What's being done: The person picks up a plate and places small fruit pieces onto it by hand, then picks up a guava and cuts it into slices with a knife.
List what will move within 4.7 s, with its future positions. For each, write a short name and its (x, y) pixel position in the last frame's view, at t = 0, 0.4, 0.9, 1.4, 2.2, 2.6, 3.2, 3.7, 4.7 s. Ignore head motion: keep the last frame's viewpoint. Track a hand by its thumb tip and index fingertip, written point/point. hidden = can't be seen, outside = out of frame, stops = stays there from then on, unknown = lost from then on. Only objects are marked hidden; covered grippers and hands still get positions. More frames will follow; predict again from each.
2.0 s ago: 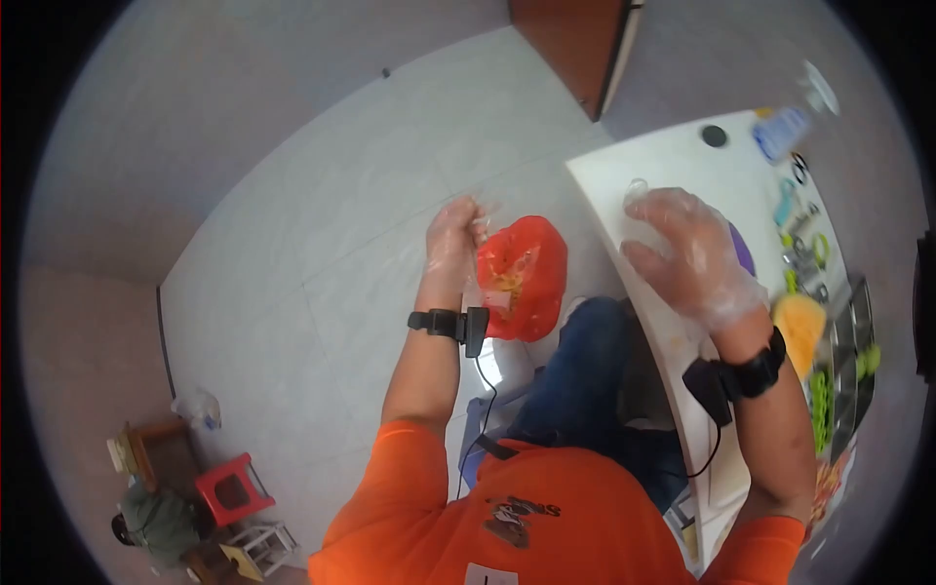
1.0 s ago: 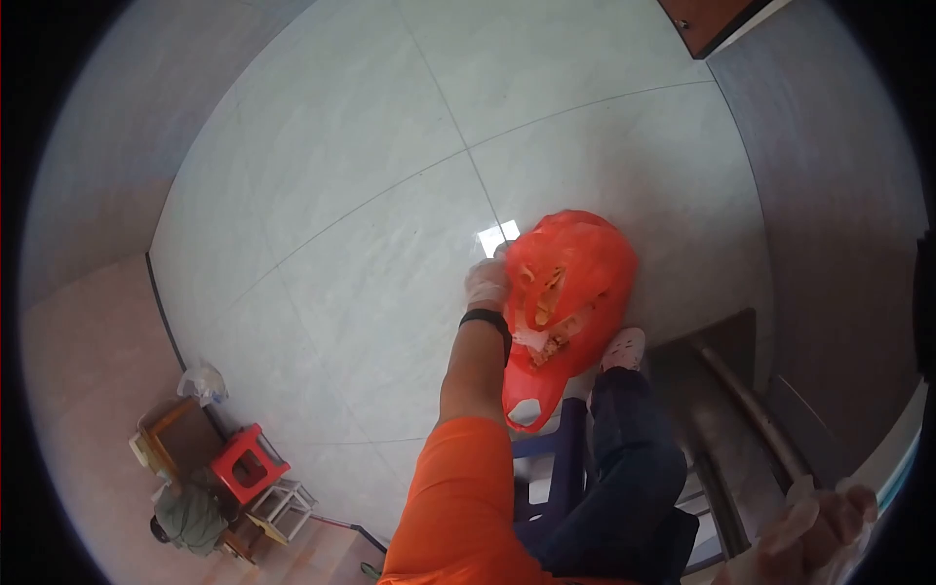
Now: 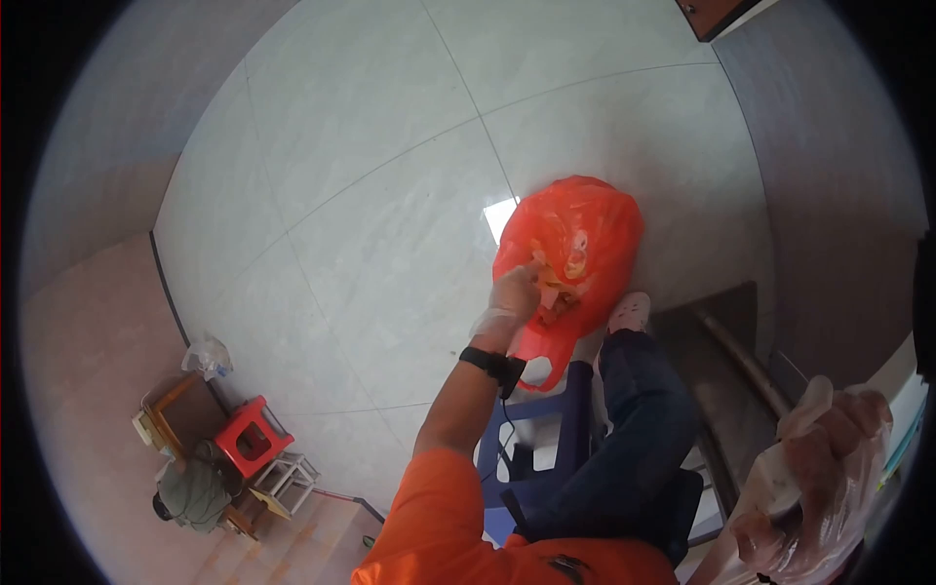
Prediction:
left hand: (536, 283)/(538, 264) (552, 314)/(541, 306) (545, 340)/(529, 329) (547, 372)/(535, 368) outside outside outside outside outside
right hand: (740, 535)/(808, 411) (742, 533)/(806, 436) (749, 527)/(812, 459) (760, 490)/(808, 462) unknown

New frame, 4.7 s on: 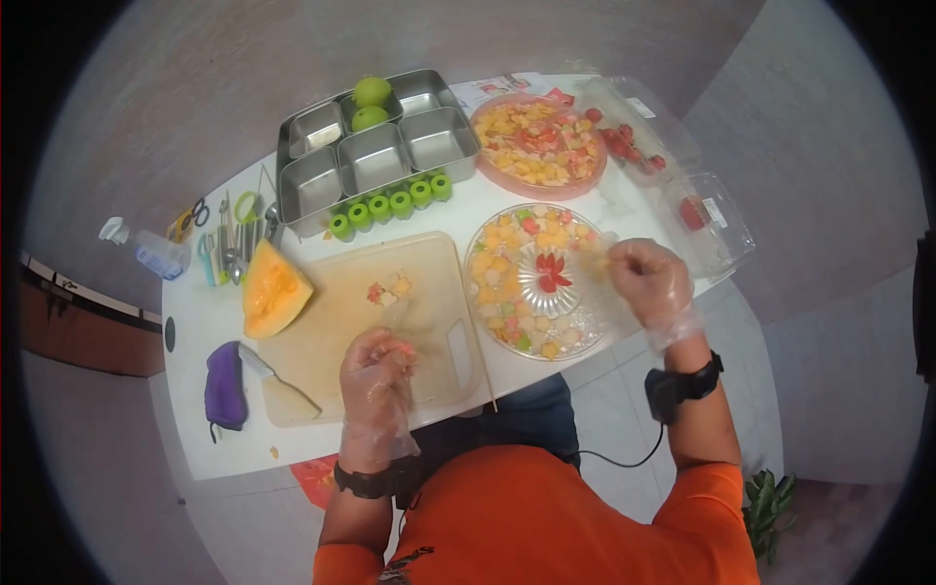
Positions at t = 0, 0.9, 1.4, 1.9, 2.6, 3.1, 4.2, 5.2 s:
small bunch of cut fruit pieces: (405, 354) (451, 342) (535, 335) (538, 343) (543, 355) (527, 344) (518, 358) (604, 263)
left hand: (398, 354)/(384, 330) (445, 344)/(430, 319) (529, 351)/(521, 322) (500, 344)/(489, 316) (528, 355)/(522, 328) (520, 347)/(522, 321) (498, 338)/(525, 316) (410, 340)/(407, 320)
right hand: (610, 270)/(611, 261) (609, 310)/(614, 296) (571, 338)/(580, 336) (612, 284)/(620, 278) (538, 369)/(547, 349) (539, 355)/(533, 343) (534, 362)/(529, 354) (613, 267)/(610, 261)

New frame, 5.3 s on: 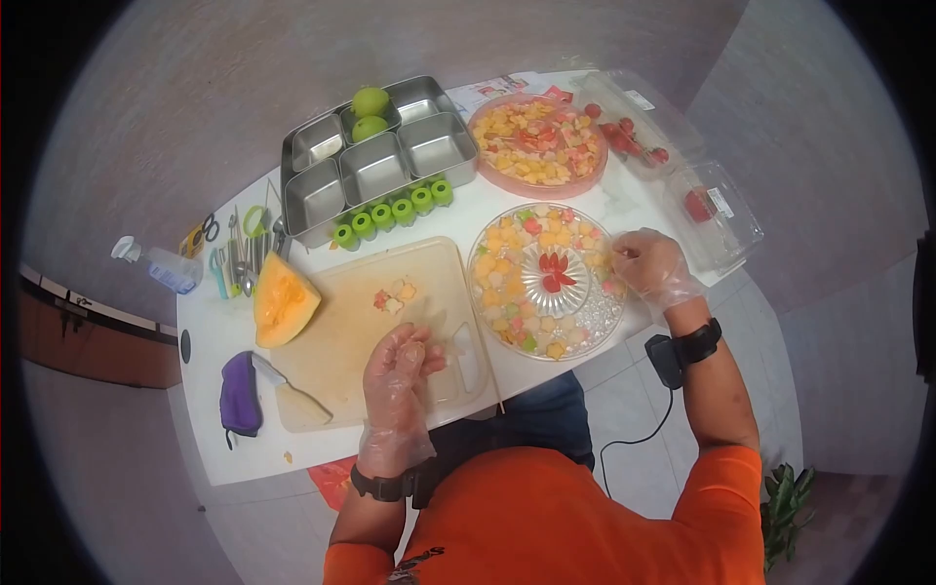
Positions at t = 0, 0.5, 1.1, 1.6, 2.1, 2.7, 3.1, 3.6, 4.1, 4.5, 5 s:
small yellow fruit piece: (407, 291) (407, 291) (423, 303) (440, 315) (506, 334) (587, 248) (585, 246) (587, 244) hidden hidden hidden
small bunch of red and yellow fruit pieces: (385, 298) (385, 298) (385, 298) (385, 298) (385, 298) (385, 298) (385, 298) (385, 298) (385, 298) (376, 310) (365, 325)
left hand: (413, 344)/(411, 326) (380, 309)/(366, 286) (407, 296)/(414, 282) (431, 323)/(423, 283) (474, 354)/(465, 315) (407, 349)/(394, 325) (410, 353)/(401, 330) (410, 352)/(402, 332) (368, 318)/(357, 294) (394, 308)/(405, 291) (358, 315)/(352, 296)
right hand: (622, 260)/(619, 255) (604, 318)/(606, 316) (534, 389)/(536, 385) (509, 372)/(510, 358) (529, 341)/(529, 332) (593, 248)/(601, 246) (590, 245)/(598, 245) (592, 244)/(600, 245) (645, 238)/(643, 243) (655, 241)/(651, 248) (669, 241)/(663, 239)

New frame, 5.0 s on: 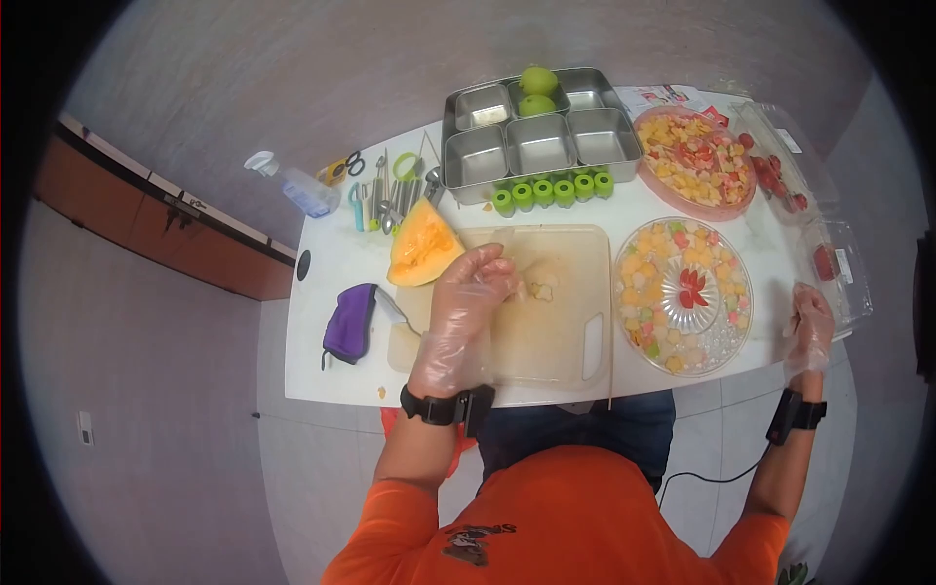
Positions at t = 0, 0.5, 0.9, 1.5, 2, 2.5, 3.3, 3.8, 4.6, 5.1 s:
small bunch of red and yellow fruit pieces: (510, 288) (577, 333) (589, 334) (568, 327) (566, 330) (566, 331) (552, 323) stops
left hand: (505, 277)/(503, 257) (564, 328)/(559, 294) (581, 334)/(577, 301) (554, 318)/(548, 294) (551, 319)/(547, 295) (551, 320)/(547, 296) (525, 303)/(544, 291) (548, 322)/(556, 306) (550, 327)/(553, 315) (552, 327)/(554, 304)
right hand: (794, 290)/(790, 287) (587, 348)/(588, 329) (600, 338)/(595, 327) (744, 328)/(749, 326) (750, 333)/(755, 319) (749, 334)/(754, 318) (556, 329)/(560, 317) (566, 324)/(565, 314) (567, 329)/(576, 324) (735, 297)/(739, 298)

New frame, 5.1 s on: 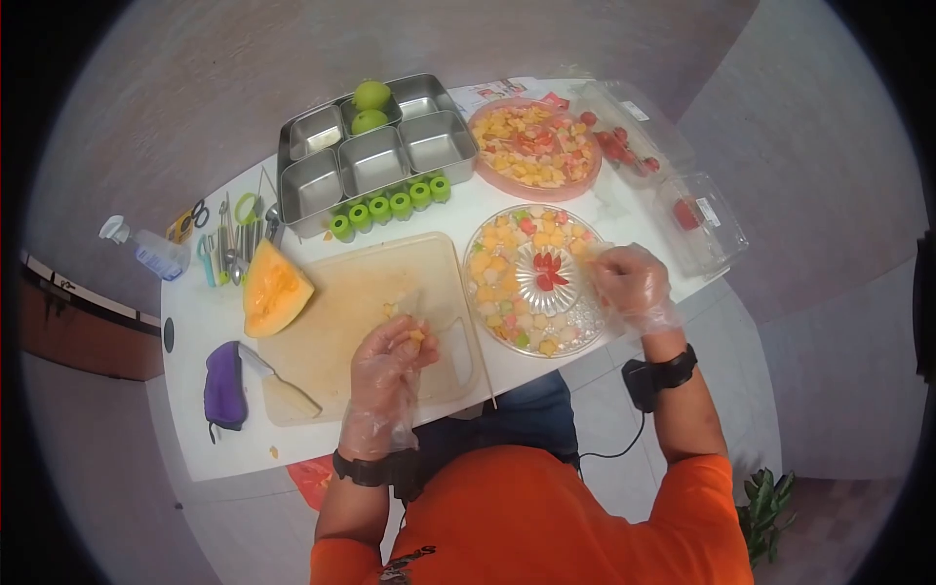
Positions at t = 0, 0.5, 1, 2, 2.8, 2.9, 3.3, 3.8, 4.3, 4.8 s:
small bunch of red and yellow fruit pieces: (417, 336) (416, 339) (443, 341) (599, 282) hidden hidden hidden hidden hidden hidden
pale fruit pieces: (392, 309) (392, 309) (392, 309) (392, 309) (392, 309) (389, 308) (378, 308) (365, 307) (348, 311) (347, 312)
left hand: (413, 344)/(409, 320) (414, 347)/(408, 321) (440, 349)/(436, 316) (460, 356)/(451, 330) (391, 316)/(396, 287) (405, 314)/(407, 290) (400, 309)/(403, 297) (373, 310)/(371, 286) (354, 310)/(343, 293) (353, 310)/(343, 294)
right hand: (596, 268)/(599, 268) (598, 273)/(599, 269) (566, 317)/(568, 305) (603, 280)/(608, 285) (640, 256)/(636, 258) (638, 257)/(634, 259) (633, 262)/(631, 260) (580, 303)/(573, 286) (409, 325)/(401, 310) (536, 290)/(527, 274)

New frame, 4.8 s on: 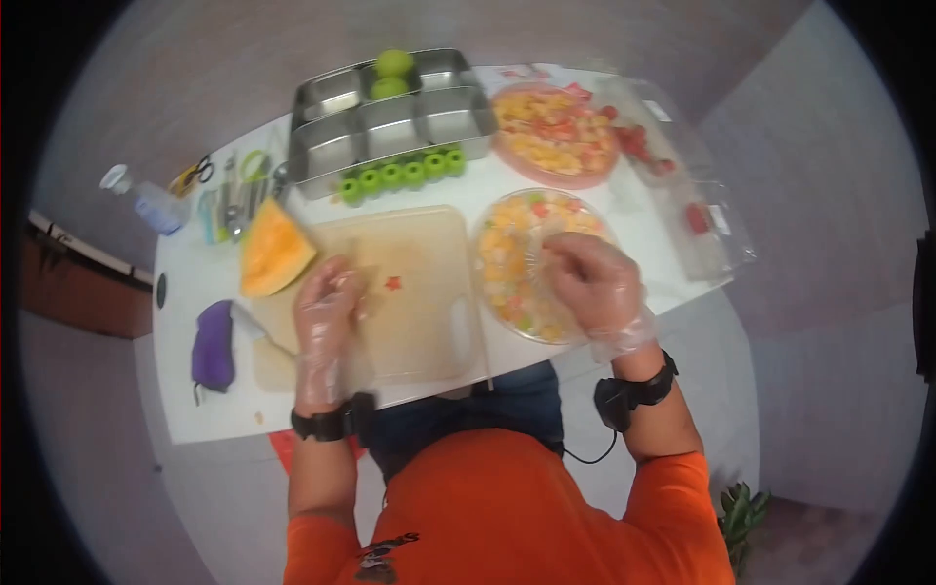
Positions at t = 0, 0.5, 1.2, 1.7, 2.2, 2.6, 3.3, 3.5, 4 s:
red star-shaped fruit piece: (393, 282) (393, 282) (393, 282) (393, 282) (393, 282) hidden hidden hidden (389, 264)
pale fruit pieces: (348, 279) (349, 279) (540, 347) (554, 340) (604, 310) hidden hidden hidden hidden
left hand: (356, 276)/(346, 259) (358, 282)/(348, 260) (529, 356)/(537, 324) (536, 350)/(541, 334) (485, 350)/(482, 321) (418, 310)/(414, 279) (404, 280)/(411, 262) (397, 272)/(410, 249) (383, 265)/(393, 237)
right hand: (549, 274)/(542, 256) (608, 293)/(614, 277) (560, 360)/(563, 330) (566, 338)/(572, 337) (606, 311)/(612, 309) (633, 305)/(636, 304) (591, 342)/(595, 344) (531, 385)/(538, 384) (516, 383)/(523, 371)

